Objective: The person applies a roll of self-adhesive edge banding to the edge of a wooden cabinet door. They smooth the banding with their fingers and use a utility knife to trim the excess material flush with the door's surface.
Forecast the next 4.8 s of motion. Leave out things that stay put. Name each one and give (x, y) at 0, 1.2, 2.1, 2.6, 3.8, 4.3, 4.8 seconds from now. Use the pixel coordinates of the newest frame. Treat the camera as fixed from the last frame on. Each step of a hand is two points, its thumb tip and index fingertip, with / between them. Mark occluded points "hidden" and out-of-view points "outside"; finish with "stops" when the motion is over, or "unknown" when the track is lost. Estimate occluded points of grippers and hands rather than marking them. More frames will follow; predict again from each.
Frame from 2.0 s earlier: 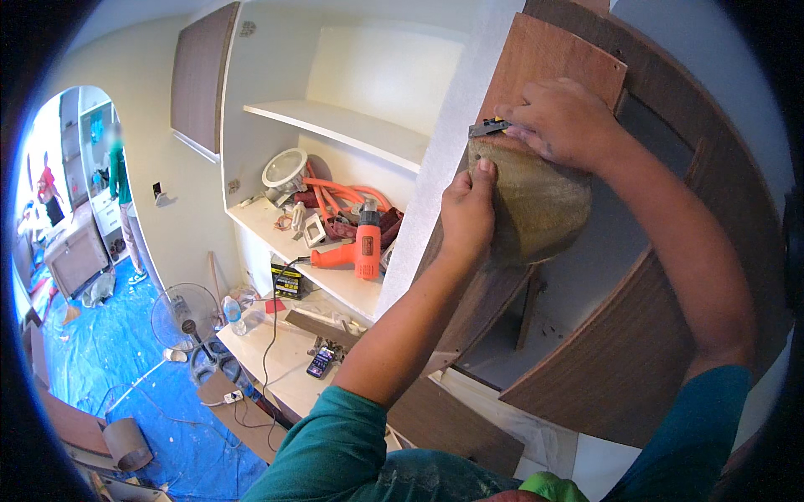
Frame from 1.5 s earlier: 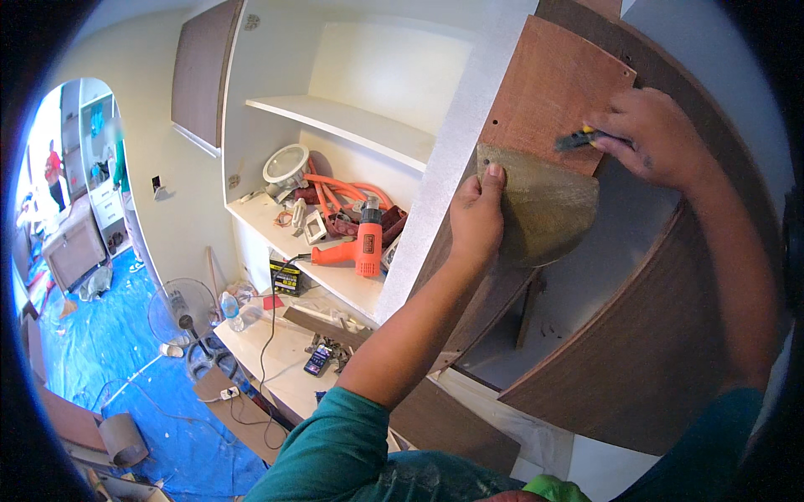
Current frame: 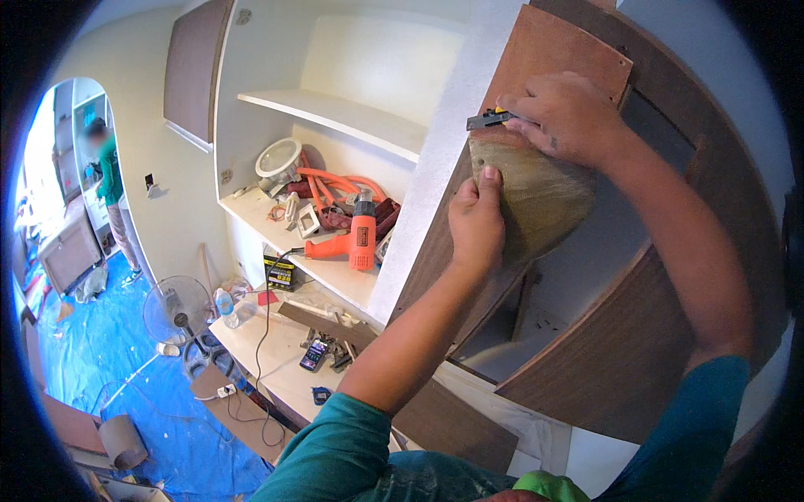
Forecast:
yellow and black utility knife: (502, 117) (624, 225) (599, 239) (592, 254) (486, 378) (483, 372) hidden
flexible wood-grain laminate sheet: (534, 201) (532, 194) (498, 197) stops
left hand: (487, 167)/(501, 188) (483, 193)/(481, 187) (399, 431)/(399, 431) (390, 443)/(400, 435) (393, 459)/(452, 458) (415, 437)/(416, 437) (407, 428)/(406, 431)
right hand: (519, 125)/(524, 113) (606, 195)/(607, 190) (594, 217)/(595, 207) (599, 222)/(593, 222) (481, 366)/(478, 356) (482, 355)/(500, 332) (488, 343)/(492, 331)

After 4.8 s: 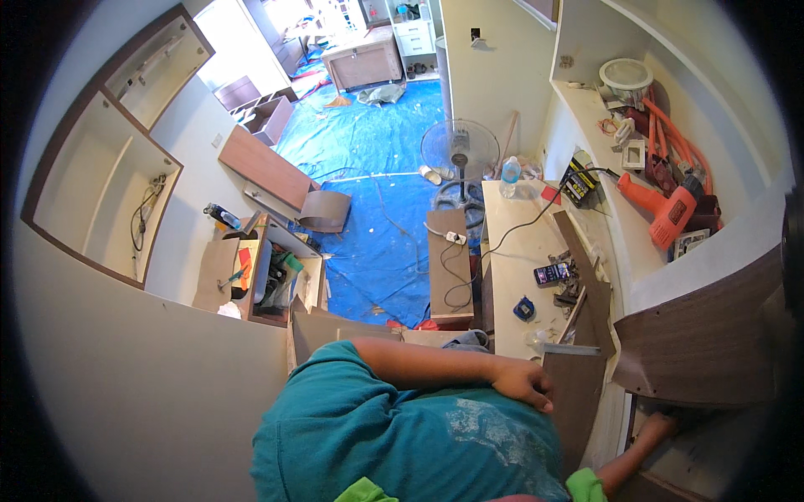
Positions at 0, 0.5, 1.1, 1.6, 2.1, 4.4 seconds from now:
left hand: (546, 412)/(542, 411) (546, 409)/(543, 407) (556, 410)/(552, 408) (530, 364)/(523, 359) (443, 331)/(431, 325) (423, 339)/(410, 334)
right hand: (660, 417)/(672, 410) (668, 416)/(683, 413) (574, 425)/(565, 422) (614, 454)/(608, 455) unknown

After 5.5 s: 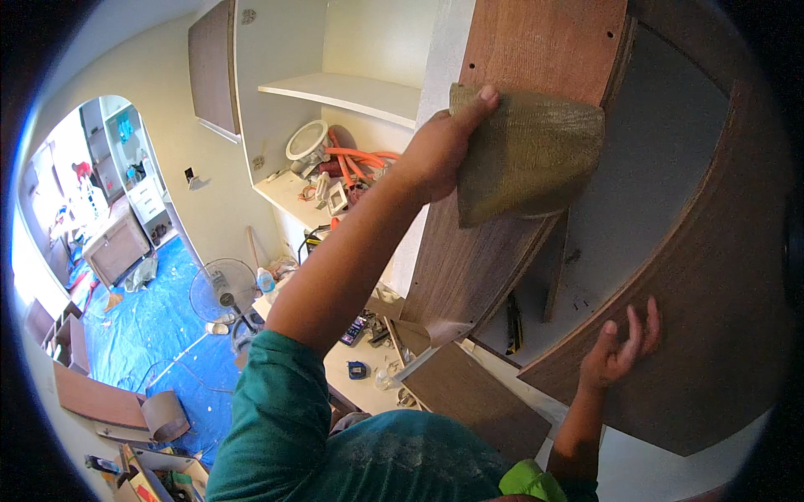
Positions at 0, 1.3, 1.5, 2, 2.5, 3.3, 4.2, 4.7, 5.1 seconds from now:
flexible wood-grain laminate sheet: (528, 156) (485, 163) (476, 164) (468, 165) (459, 170) (458, 174) (459, 158) (453, 136) (467, 148)
left hand: (487, 90)/(503, 115) (587, 166)/(583, 114) (578, 167)/(582, 113) (566, 180)/(576, 129) (556, 194)/(575, 138) (550, 206)/(569, 149) (540, 202)/(568, 145) (555, 191)/(562, 134) (536, 190)/(565, 152)
right hand: (615, 321)/(629, 300) (524, 198)/(521, 210) (521, 201)/(524, 197) (499, 222)/(507, 213) (491, 230)/(503, 218) (476, 253)/(493, 232) (480, 234)/(521, 196) (528, 305)/(531, 297) (507, 327)/(519, 297)

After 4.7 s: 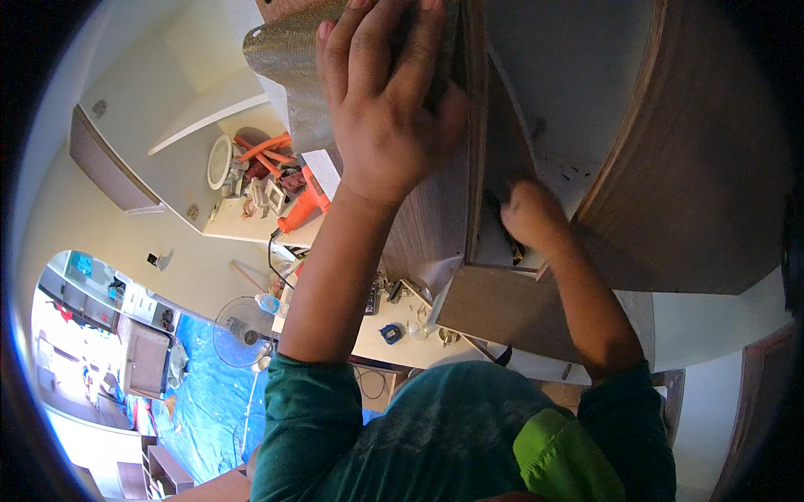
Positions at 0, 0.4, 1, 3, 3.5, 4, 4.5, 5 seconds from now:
yellow and black utility knife: (510, 236) (501, 210) (668, 68) outside outside (500, 20) (505, 67) (516, 69)
flexible wood-grain laminate sheet: (329, 75) (337, 70) (349, 66) (344, 73) (331, 68) (388, 72) (390, 81) (390, 84)
left hand: (464, 73)/outside (440, 83)/(447, 18) (454, 82)/(463, 23) (454, 96)/(452, 26) (470, 62)/outside (414, 15)/outside (411, 34)/(380, 0) (421, 46)/(383, 4)
right hand: (511, 205)/(511, 193) (502, 231)/(500, 194) (645, 128)/(657, 56) outside (579, 27)/(572, 7) (428, 47)/(442, 51) (436, 84)/(460, 87) (451, 86)/(473, 79)

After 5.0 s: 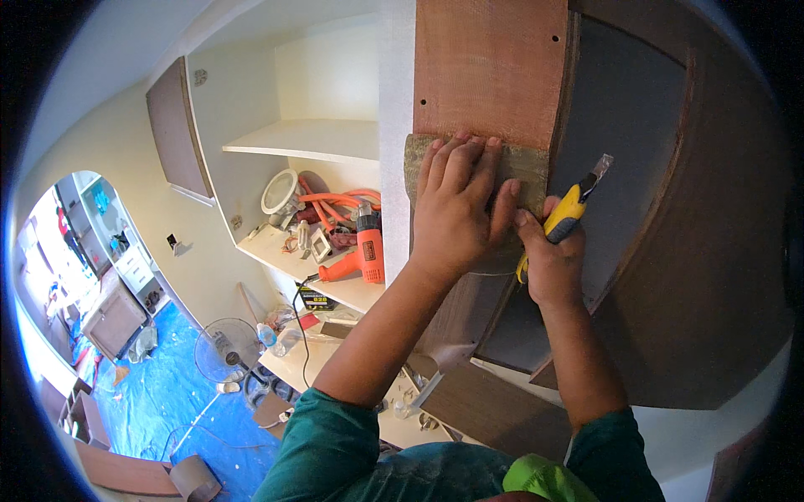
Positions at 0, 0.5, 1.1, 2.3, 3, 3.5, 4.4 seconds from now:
yellow and black utility knife: (562, 217) (555, 211) (568, 209) (464, 105) (534, 111) (463, 99) (591, 90)
flexible wood-grain laminate sheet: (477, 201) (471, 200) (486, 204) (502, 193) stops
left hand: (508, 183)/(494, 144) (416, 134)/(420, 166) (431, 158)/(442, 172) (447, 170)/(460, 174) (446, 172)/(461, 177) (450, 174)/(464, 179) (444, 174)/(463, 187)
right hand: (514, 214)/(529, 211) (509, 207)/(526, 210) (526, 207)/(541, 203) (470, 111)/(488, 89) (540, 123)/(549, 92) (471, 107)/(488, 84) (591, 102)/(602, 75)

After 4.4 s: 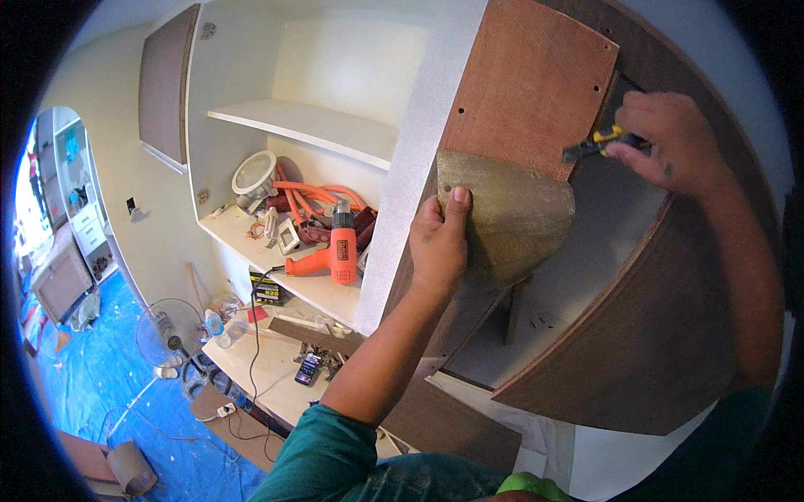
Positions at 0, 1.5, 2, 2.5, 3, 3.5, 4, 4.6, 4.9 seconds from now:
yellow and black utility knife: (614, 139) (667, 149) (644, 159) (608, 169) (561, 163) (614, 223) (562, 153) (591, 187) (612, 173)
flexible wood-grain laminate sheet: (507, 216) (517, 211) (470, 204) (459, 198) stops
left hand: (457, 185)/(468, 201) (543, 185)/(523, 146) (546, 230)/(561, 183) (529, 238)/(555, 194) (528, 244)/(555, 196) (521, 249)/(551, 201) (522, 250)/(551, 201) (520, 255)/(550, 206) (515, 258)/(547, 207)
right hand: (612, 150)/(627, 129) (669, 159)/(682, 150) (649, 169)/(660, 164) (613, 180)/(618, 162) (569, 172)/(572, 159) (620, 223)/(623, 216) (573, 166)/(573, 152) (601, 199)/(602, 184) (618, 190)/(622, 174)

